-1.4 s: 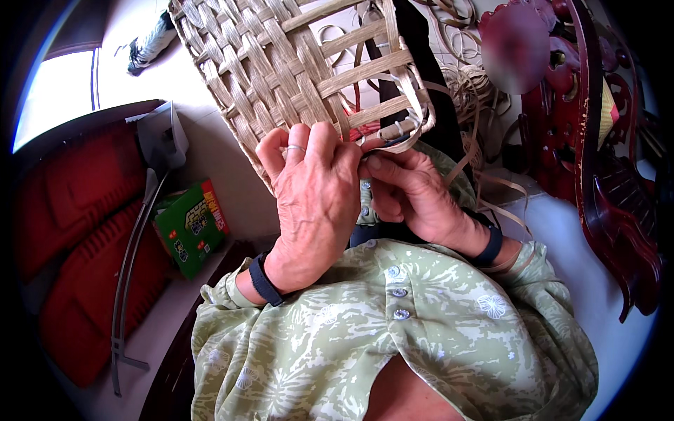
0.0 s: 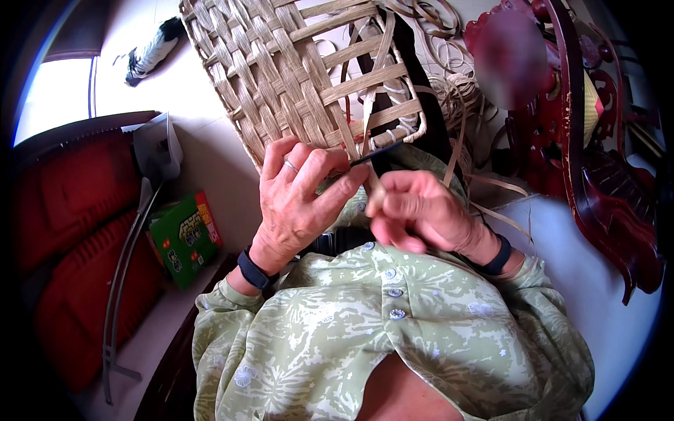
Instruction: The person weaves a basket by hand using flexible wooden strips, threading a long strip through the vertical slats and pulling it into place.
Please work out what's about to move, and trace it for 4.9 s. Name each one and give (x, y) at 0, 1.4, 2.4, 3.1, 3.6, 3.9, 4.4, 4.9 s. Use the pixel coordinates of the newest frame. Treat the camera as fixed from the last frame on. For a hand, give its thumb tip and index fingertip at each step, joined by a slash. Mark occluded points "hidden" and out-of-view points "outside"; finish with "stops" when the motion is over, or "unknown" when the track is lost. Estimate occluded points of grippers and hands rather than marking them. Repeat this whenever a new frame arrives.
woven basket: (305, 76) (307, 84) (277, 59) (279, 69) (284, 75) (282, 74) (289, 69) (289, 70)
long flat tan weaving strip: (374, 189) (419, 198) (386, 161) (404, 201) (411, 190) (393, 205) (405, 198) (399, 202)
left hand: (348, 180)/(359, 167) (381, 221)/(382, 209) (393, 200)/(393, 186) (391, 174)/(381, 165) (391, 188)/(380, 174) (389, 179)/(385, 170) (375, 164)/(379, 160) (377, 170)/(377, 163)
right hand: (385, 194)/(382, 218) (429, 241)/(411, 239) (408, 141)/(394, 176) (450, 308)/(452, 298) (427, 206)/(436, 218) (440, 207)/(433, 225) (456, 316)/(454, 307) (449, 288)/(450, 285)

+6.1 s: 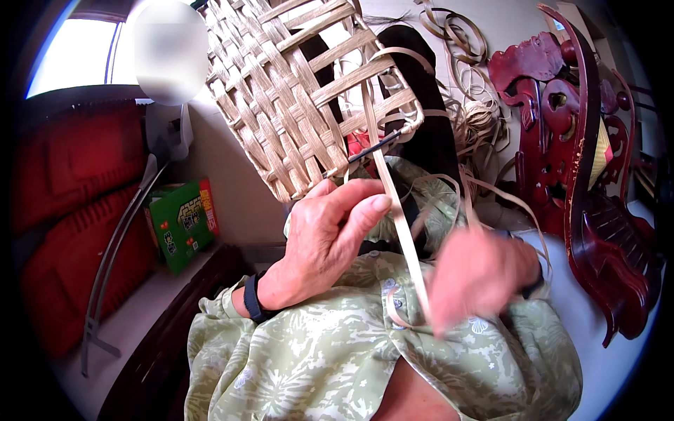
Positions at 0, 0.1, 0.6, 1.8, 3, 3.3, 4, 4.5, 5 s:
woven basket: (305, 89) (305, 87) (306, 90) (302, 93) (304, 92) (304, 87) (299, 73) (288, 69) (304, 72)
long flat tan weaving strip: (404, 232) (394, 238) (408, 233) (410, 225) (417, 211) (394, 238) (399, 196) (394, 187) (397, 231)
left hand: (387, 204)/(381, 194) (402, 209)/(398, 197) (385, 198)/(383, 192) (392, 207)/(388, 193) (395, 225)/(390, 211) (397, 214)/(395, 205) (400, 228)/(399, 218) (397, 214)/(393, 208) (395, 204)/(380, 218)
right hand: (446, 328)/(445, 322) (439, 312)/(436, 308) (440, 319)/(442, 315) (441, 282)/(439, 282) (393, 198)/(401, 215) (436, 266)/(425, 268) (405, 175)/(401, 199) (429, 268)/(427, 270) (428, 343)/(426, 334)

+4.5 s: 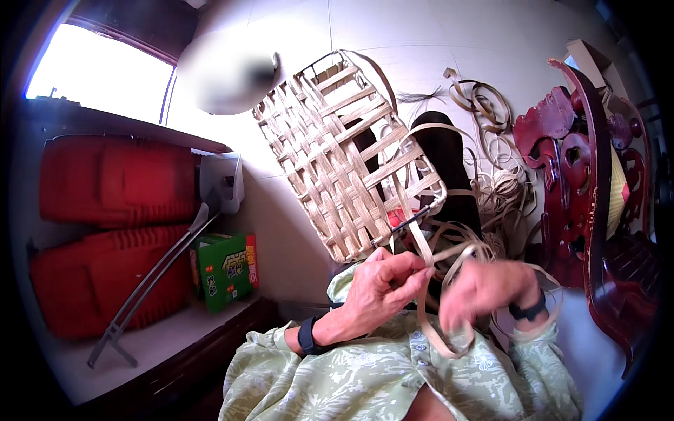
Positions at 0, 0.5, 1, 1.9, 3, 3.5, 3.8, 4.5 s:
woven basket: (348, 156) (360, 160) (356, 166) (356, 173) (358, 175) (354, 168) (358, 173) (358, 179)
long flat tan weaving strip: (425, 255) (425, 289) (433, 284) (435, 269) (424, 285) (453, 288) (442, 284) (423, 271)
left hand: (427, 276)/(424, 272) (426, 268)/(413, 280) (424, 271)/(422, 265) (431, 288)/(431, 280) (429, 269)/(427, 272) (414, 275)/(406, 280) (428, 289)/(431, 282) (428, 284)/(421, 287)
right hand: (449, 317)/(448, 321) (444, 376)/(444, 371) (456, 340)/(460, 334) (434, 232)/(432, 254) (455, 333)/(448, 324) (612, 182)/(621, 182) (465, 222)/(459, 227) (427, 253)/(427, 273)

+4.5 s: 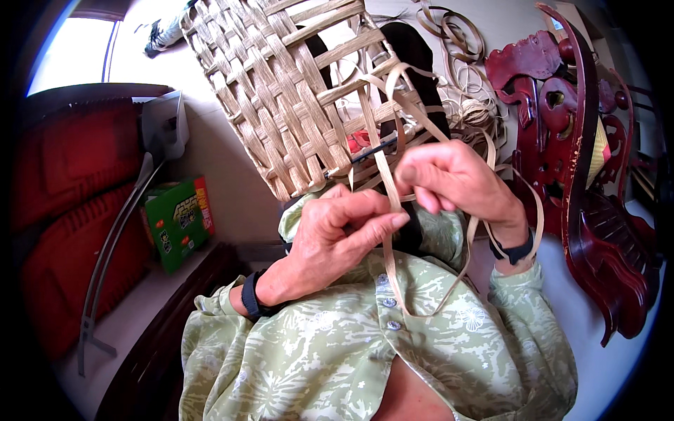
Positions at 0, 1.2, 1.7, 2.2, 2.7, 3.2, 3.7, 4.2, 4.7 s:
woven basket: (300, 89) (333, 82) (330, 89) (340, 68) (323, 89) (314, 95) stops
long flat tan weaving strip: (392, 205) (407, 277) (417, 250) (425, 271) (399, 246) (408, 238) (389, 198) (397, 217) (382, 248)
left hand: (399, 223)/(390, 225) (365, 189)/(362, 207) (373, 209)/(364, 219) (380, 224)/(368, 234) (400, 269)/(398, 258) (389, 231)/(393, 215) (394, 235)/(385, 229) (391, 230)/(397, 221) (398, 215)/(398, 210)
right hand: (398, 182)/(397, 208) (560, 213)/(517, 209) (654, 158)/(640, 99) (623, 114)/(612, 95) (549, 115)/(538, 112) (399, 285)/(421, 282) (392, 227)/(404, 229) (398, 187)/(400, 223) (399, 340)/(410, 326)

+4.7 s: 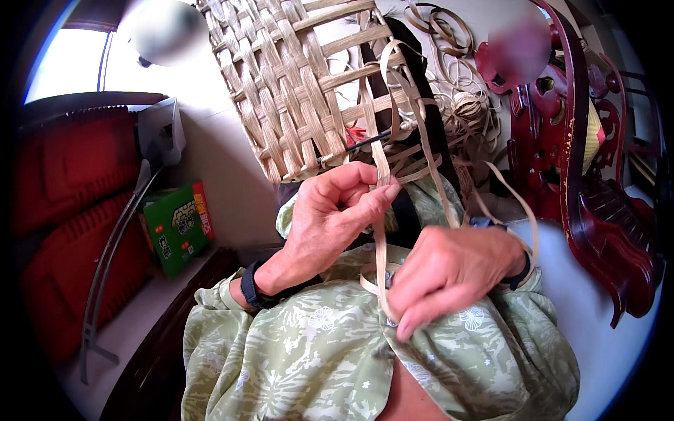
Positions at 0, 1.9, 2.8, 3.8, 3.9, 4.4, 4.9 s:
woven basket: (305, 82) (340, 67) (346, 77) (344, 83) stops
long flat tan weaving strip: (380, 226) (418, 279) (365, 229) (365, 238) (362, 246) (370, 218) (352, 242)
left hand: (394, 193)/(394, 189) (375, 201)/(367, 209) (392, 256)/(395, 245) (362, 212)/(367, 214) (373, 209)/(372, 216) (369, 248)/(373, 242) (364, 204)/(379, 209)

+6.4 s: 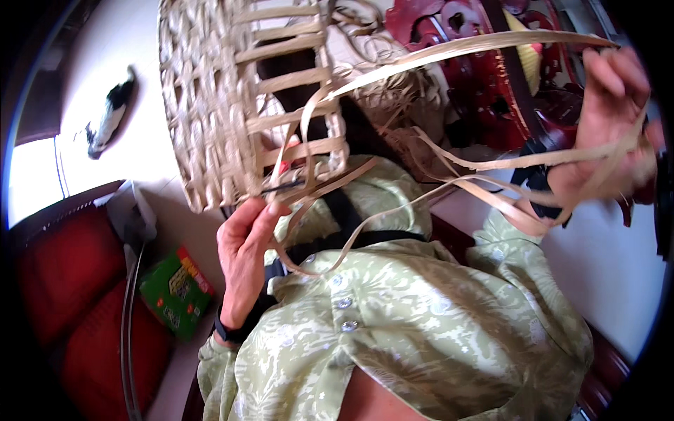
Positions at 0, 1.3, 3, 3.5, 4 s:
woven basket: (251, 100) (250, 84) (244, 118) stops
long flat tan weaving strip: (358, 229) (388, 224) (316, 225) (317, 250) (311, 238)
left hand: (274, 205)/(285, 216) (278, 212)/(289, 224) (266, 214)/(286, 196) (300, 247)/(307, 232) (318, 259)/(319, 245)
right hand: (644, 130)/(633, 99) (515, 48)/(510, 24) (505, 86)/(460, 78) (432, 60)/(438, 64) unknown

